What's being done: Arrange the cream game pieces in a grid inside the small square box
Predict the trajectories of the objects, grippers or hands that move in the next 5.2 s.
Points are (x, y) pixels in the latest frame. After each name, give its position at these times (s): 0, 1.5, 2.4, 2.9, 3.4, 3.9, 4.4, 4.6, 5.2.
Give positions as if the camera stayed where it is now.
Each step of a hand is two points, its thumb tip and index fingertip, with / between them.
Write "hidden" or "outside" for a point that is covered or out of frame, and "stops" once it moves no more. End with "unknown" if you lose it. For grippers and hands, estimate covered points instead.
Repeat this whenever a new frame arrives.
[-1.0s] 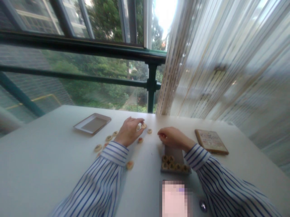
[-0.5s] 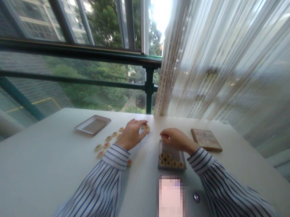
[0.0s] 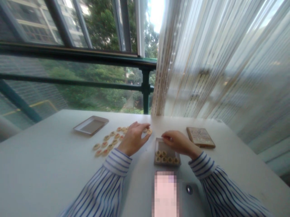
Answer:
round cream game piece with dark character: (150, 131) (161, 145) (164, 146) (164, 146) (168, 154) stops
left hand: (149, 134)/(151, 126) (163, 150)/(165, 144) (162, 149)/(163, 145) (162, 149)/(164, 145) (156, 144)/(157, 142) (154, 144)/(154, 142) stops
right hand: (165, 139)/(162, 140) (165, 146)/(163, 145) (166, 151)/(164, 146) (167, 151)/(165, 149) (170, 154)/(170, 152) (171, 153)/(171, 153) stops

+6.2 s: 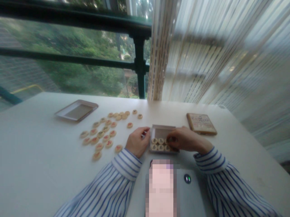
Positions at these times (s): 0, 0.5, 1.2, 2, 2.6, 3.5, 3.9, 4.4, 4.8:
right hand: (172, 143)/(169, 144) (172, 143)/(169, 144) (172, 142)/(169, 142) (176, 131)/(175, 129) (176, 131)/(174, 130) (175, 129)/(174, 127) stops

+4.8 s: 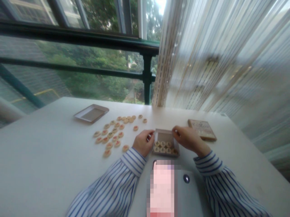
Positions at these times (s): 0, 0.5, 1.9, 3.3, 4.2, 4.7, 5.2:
left hand: (154, 136)/(155, 132) (154, 136)/(155, 133) (132, 133)/(134, 129) (96, 135)/(97, 130) (100, 137)/(100, 132) (97, 135)/(95, 129) (99, 134)/(96, 129)
right hand: (175, 133)/(175, 133) (173, 134)/(173, 136) (166, 134)/(165, 135) (126, 134)/(125, 134) (122, 137)/(121, 138) (125, 137)/(122, 137) (128, 136)/(126, 135)

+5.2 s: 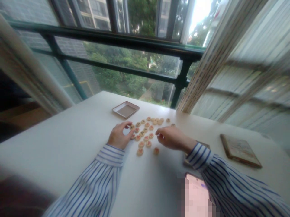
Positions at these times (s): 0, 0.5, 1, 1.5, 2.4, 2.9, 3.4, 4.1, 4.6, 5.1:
round cream game piece with dark character: (133, 128) (138, 130) (149, 132) (158, 134) (171, 137) (185, 141) (191, 142) (198, 147) stops
left hand: (133, 130)/(132, 124) (139, 133)/(138, 126) (149, 135)/(149, 127) (156, 137)/(158, 130) (169, 141)/(171, 133) (182, 145)/(184, 137) (189, 146)/(192, 139) (195, 150)/(197, 144) (194, 153)/(195, 145) (194, 152)/(192, 144)
right hand: (160, 137)/(157, 136) (165, 137)/(161, 136) (172, 138)/(167, 136) (180, 139)/(175, 137) (192, 143)/(187, 140) (198, 146)/(192, 143) (201, 148)/(196, 146) (204, 149)/(200, 149) (201, 150)/(197, 149) (202, 150)/(197, 147)

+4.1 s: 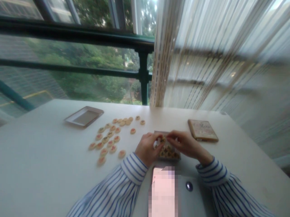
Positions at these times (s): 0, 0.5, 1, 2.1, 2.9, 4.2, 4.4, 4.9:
right hand: (169, 140)/(167, 140) (165, 142)/(164, 142) (165, 142)/(163, 139) (164, 143)/(161, 140) (165, 141)/(161, 138) (163, 146)/(159, 139) (163, 146)/(159, 139) (165, 147)/(162, 141)

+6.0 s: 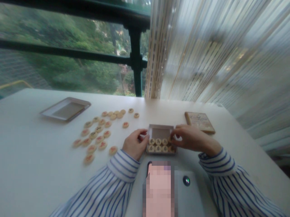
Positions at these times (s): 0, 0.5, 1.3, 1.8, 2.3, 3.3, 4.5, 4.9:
left hand: (149, 136)/(148, 132) (149, 137)/(148, 133) (149, 137)/(147, 133) (149, 137)/(148, 133) (149, 137)/(148, 133) (149, 138)/(148, 134) (148, 134)/(147, 130) (138, 118)/(137, 115)
right hand: (173, 142)/(172, 140) (173, 142)/(171, 141) (173, 143)/(171, 142) (174, 144)/(171, 142) (175, 144)/(171, 143) (176, 137)/(173, 136) (175, 132)/(173, 132) (169, 126)/(166, 125)

